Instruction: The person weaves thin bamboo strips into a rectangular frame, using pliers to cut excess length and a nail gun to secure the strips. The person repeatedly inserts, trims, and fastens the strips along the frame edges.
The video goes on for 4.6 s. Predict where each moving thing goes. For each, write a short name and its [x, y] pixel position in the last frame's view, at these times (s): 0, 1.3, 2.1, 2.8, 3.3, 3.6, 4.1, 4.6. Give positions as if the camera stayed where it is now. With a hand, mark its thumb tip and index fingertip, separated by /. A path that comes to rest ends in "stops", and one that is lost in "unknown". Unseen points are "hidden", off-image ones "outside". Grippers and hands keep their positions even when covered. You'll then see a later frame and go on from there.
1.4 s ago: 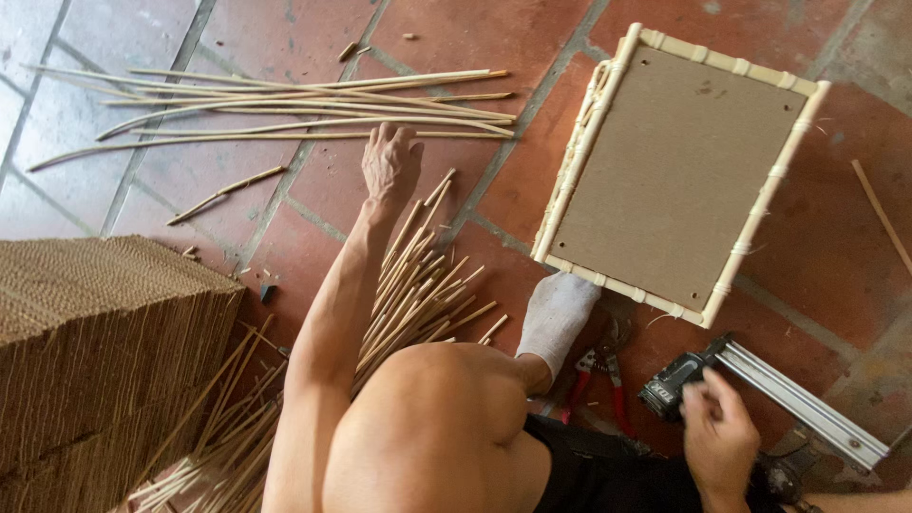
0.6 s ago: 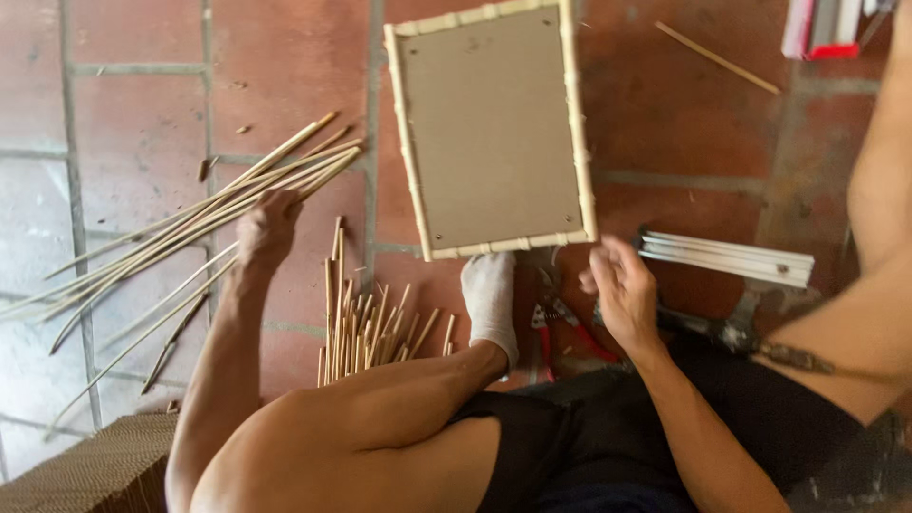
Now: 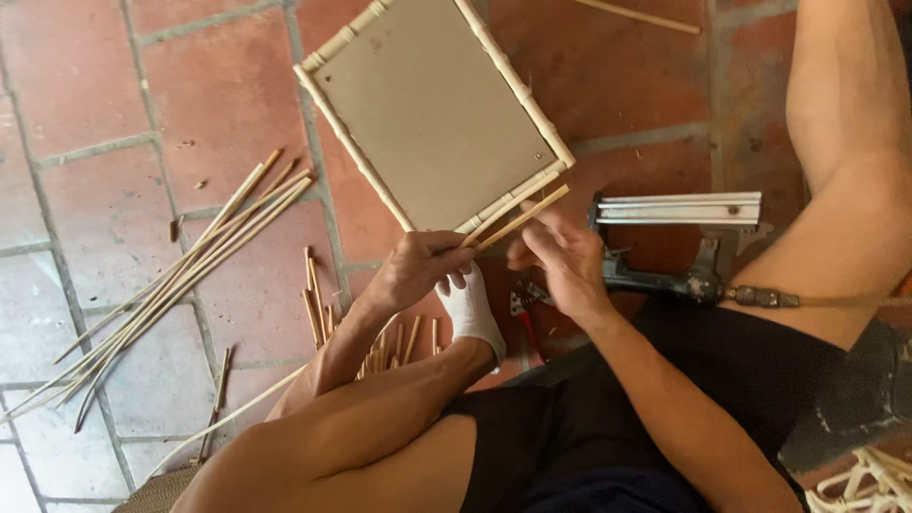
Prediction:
red-handled pruning shears: [527, 302] [527, 302] [527, 302] [527, 302] [527, 302] [527, 292] [524, 275] [524, 277]
pair of long thin bamboo strips: [378, 316] [379, 295] [364, 289] [369, 284] [368, 282] [364, 289] [385, 287] [388, 293]
left hand: [469, 253]/[476, 253] [433, 271]/[435, 254] [437, 253]/[434, 247] [444, 245]/[436, 243] [442, 242]/[433, 243] [439, 243]/[432, 244] [470, 232]/[461, 233] [494, 242]/[485, 238]
right hand: [539, 223]/[528, 225] [539, 196]/[544, 220] [494, 216]/[500, 204] [507, 199]/[511, 195] [507, 251]/[512, 229] [531, 329]/[513, 267] [516, 296]/[516, 263] [512, 295]/[512, 246]

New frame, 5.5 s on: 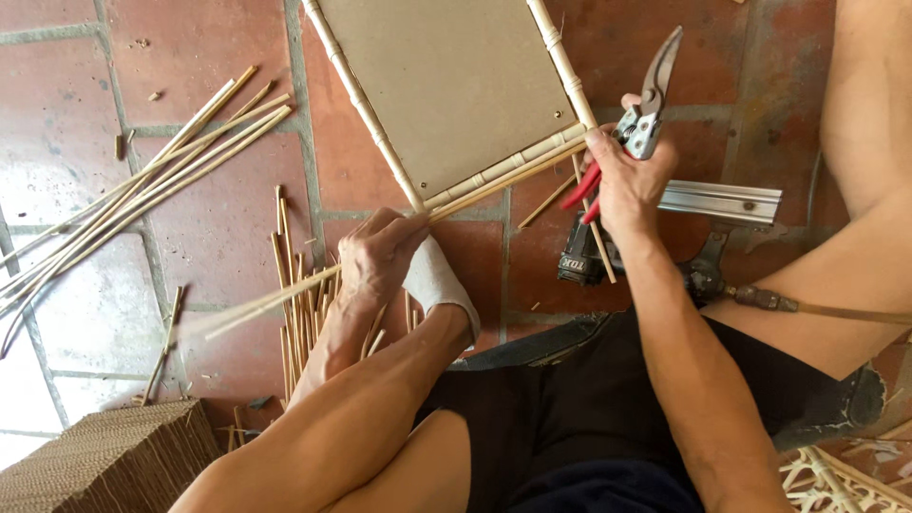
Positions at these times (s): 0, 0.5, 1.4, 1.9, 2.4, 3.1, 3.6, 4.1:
red-handled pruning shears: [637, 131] [620, 152] [607, 156] [621, 151] [639, 146] [537, 261] [517, 252] [541, 225]
pair of long thin bamboo strips: [392, 239] [391, 233] [381, 240] [369, 252] [370, 237] [373, 232] [372, 238] [366, 269]
left hand: [422, 231]/[420, 218] [419, 228]/[415, 216] [420, 229]/[415, 217] [426, 229]/[419, 220] [432, 212]/[421, 210] [444, 201]/[430, 203] [489, 204]/[478, 206] [503, 243]/[499, 230]
right hand: [594, 135]/[616, 106] [580, 145]/[607, 122] [568, 146]/[593, 126] [582, 139]/[609, 121] [598, 133]/[636, 114] [509, 265]/[518, 244] [493, 269]/[505, 246] [506, 229]/[514, 205]

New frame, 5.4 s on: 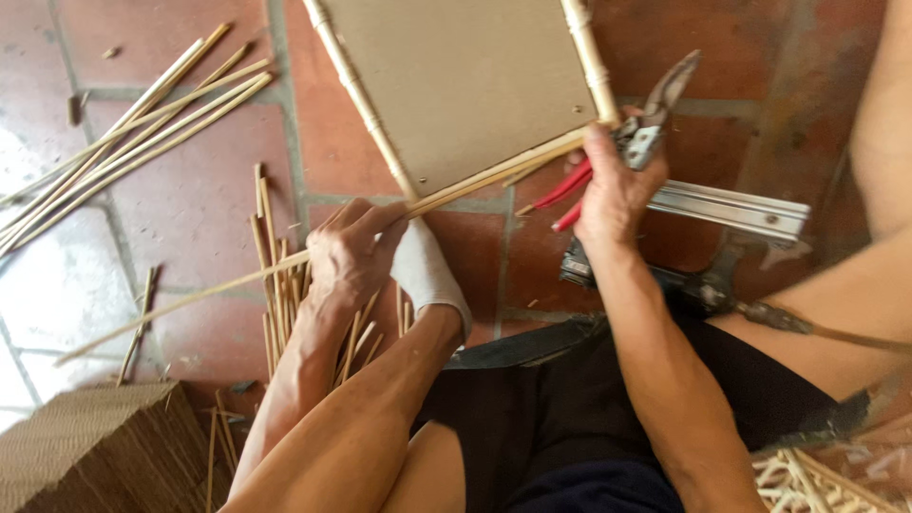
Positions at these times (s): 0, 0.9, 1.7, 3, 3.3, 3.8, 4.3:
red-handled pruning shears: [636, 143] [655, 127] [509, 234] [533, 227] [628, 168] [625, 147] [625, 144]
pair of long thin bamboo strips: [356, 235] [360, 216] [354, 225] [347, 283] [390, 239] [402, 209] [405, 208]
left hand: [406, 218]/[405, 209] [431, 199]/[406, 208] [478, 189]/[451, 206] [441, 281]/[457, 226] [418, 235]/[434, 213] [422, 211]/[417, 199] [424, 211]/[417, 204]
right hand: [597, 128]/[625, 112] [611, 115]/[646, 95] [487, 257]/[498, 227] [501, 243]/[506, 202] [580, 163]/[607, 128] [585, 138]/[625, 107] [589, 132]/[619, 112]

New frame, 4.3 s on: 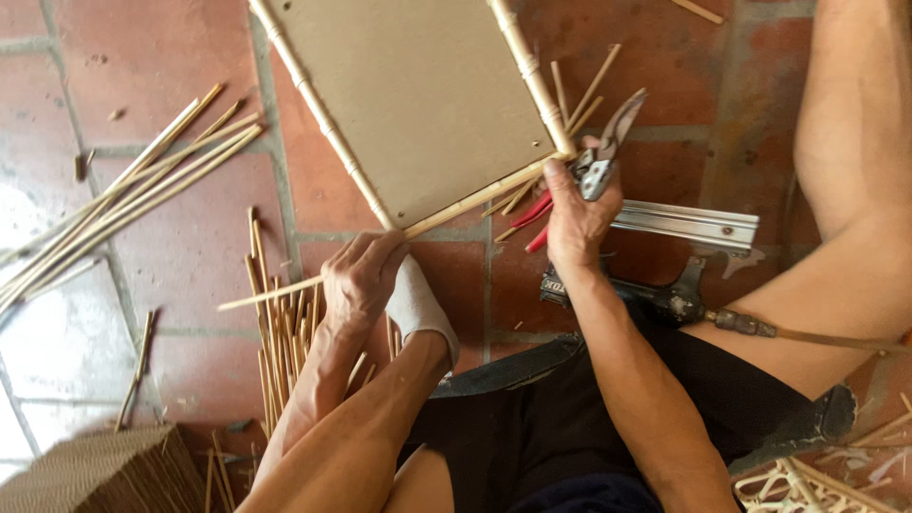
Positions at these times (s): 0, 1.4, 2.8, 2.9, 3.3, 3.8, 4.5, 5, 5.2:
red-handled pruning shears: [590, 171] [500, 268] [595, 175] [605, 170] [613, 168] [525, 258] [549, 255] [532, 259] [537, 245]
pair of long thin bamboo strips: [389, 241] [458, 229] [471, 211] [482, 202] [484, 200] [495, 175] hidden hidden hidden
pair of long thin bamboo strips: hidden hidden hidden hidden hidden hidden [86, 248] [88, 245] [101, 260]
left hand: [408, 243]/[401, 236] [472, 234]/[463, 234] [406, 248]/[399, 238] [406, 245]/[399, 237] [410, 235]/[401, 234] [418, 227]/[409, 226] [368, 232]/[363, 218] [225, 172]/[223, 159] [233, 181]/[233, 174]
right hand: [556, 162]/[583, 142] [475, 288]/[486, 266] [554, 167]/[574, 148] [560, 163]/[581, 151] [567, 160]/[591, 139] [496, 264]/[507, 239] [516, 263]/[536, 218] [507, 268]/[518, 225] [513, 255]/[522, 241]

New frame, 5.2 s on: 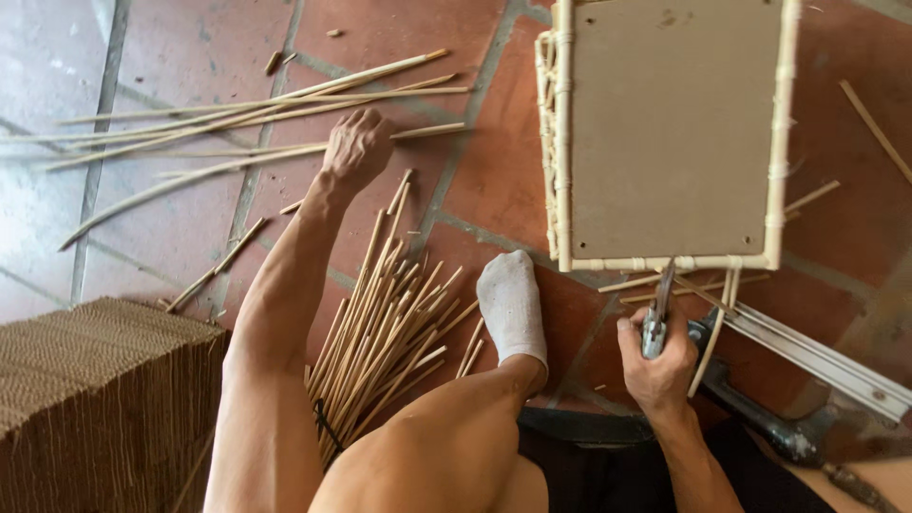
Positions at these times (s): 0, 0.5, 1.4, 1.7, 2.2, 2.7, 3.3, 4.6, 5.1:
red-handled pruning shears: [657, 322] [713, 310] [748, 296] [737, 285] [741, 281] [772, 278] [777, 279] [675, 317] [768, 292]
pair of long thin bamboo strips: [264, 155] [386, 247] [502, 297] [506, 290] [503, 292] [466, 261] [447, 258] [455, 274] [514, 291]
left hand: [388, 135]/[391, 129] [516, 237]/[523, 225] [584, 278]/[618, 265] [570, 269]/[600, 252] [575, 274]/[610, 251] [546, 266]/[542, 251] [559, 258]/[544, 254] [621, 327]/[618, 306] [546, 283]/[559, 269]
right hand: [626, 320]/[642, 311] [674, 292]/[710, 265] [712, 281]/[726, 269] [705, 269]/[722, 262] [720, 256]/[729, 256] [744, 252]/[755, 261] [748, 252]/[780, 273] [641, 312]/[645, 291] [731, 270]/[753, 262]

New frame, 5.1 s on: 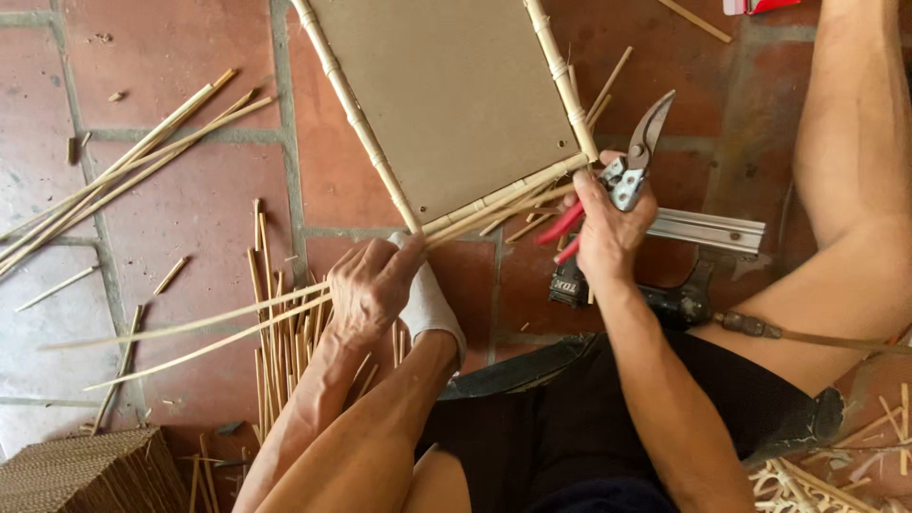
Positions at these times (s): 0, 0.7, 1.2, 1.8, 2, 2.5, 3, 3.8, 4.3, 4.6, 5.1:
red-handled pruning shears: [621, 181] [600, 181] [612, 172] [471, 220] [468, 218] [488, 211] [490, 207] [532, 270] [516, 268] [557, 246] [607, 195]
pair of long thin bamboo strips: [335, 289] [329, 275] [335, 268] [322, 268] [323, 266] [325, 265] [344, 254] [354, 253] [359, 258] [328, 263] [333, 287]
left hand: [422, 257]/[422, 241] [424, 237]/[424, 226] [431, 233]/[423, 223] [432, 234]/[422, 229] [431, 235]/[418, 230] [425, 236]/[415, 228] [427, 232]/[413, 230] [427, 224]/[414, 226] [491, 232]/[476, 238] [508, 248]/[494, 239] [417, 262]/[429, 245]
right hand: [582, 175]/[601, 158] [567, 167]/[585, 158] [575, 162]/[590, 160] [488, 214]/[478, 191] [484, 205]/[478, 185] [484, 198]/[496, 193] [509, 185]/[491, 181] [509, 281]/[513, 250] [495, 282]/[505, 263] [520, 242]/[523, 223] [573, 193]/[583, 171]

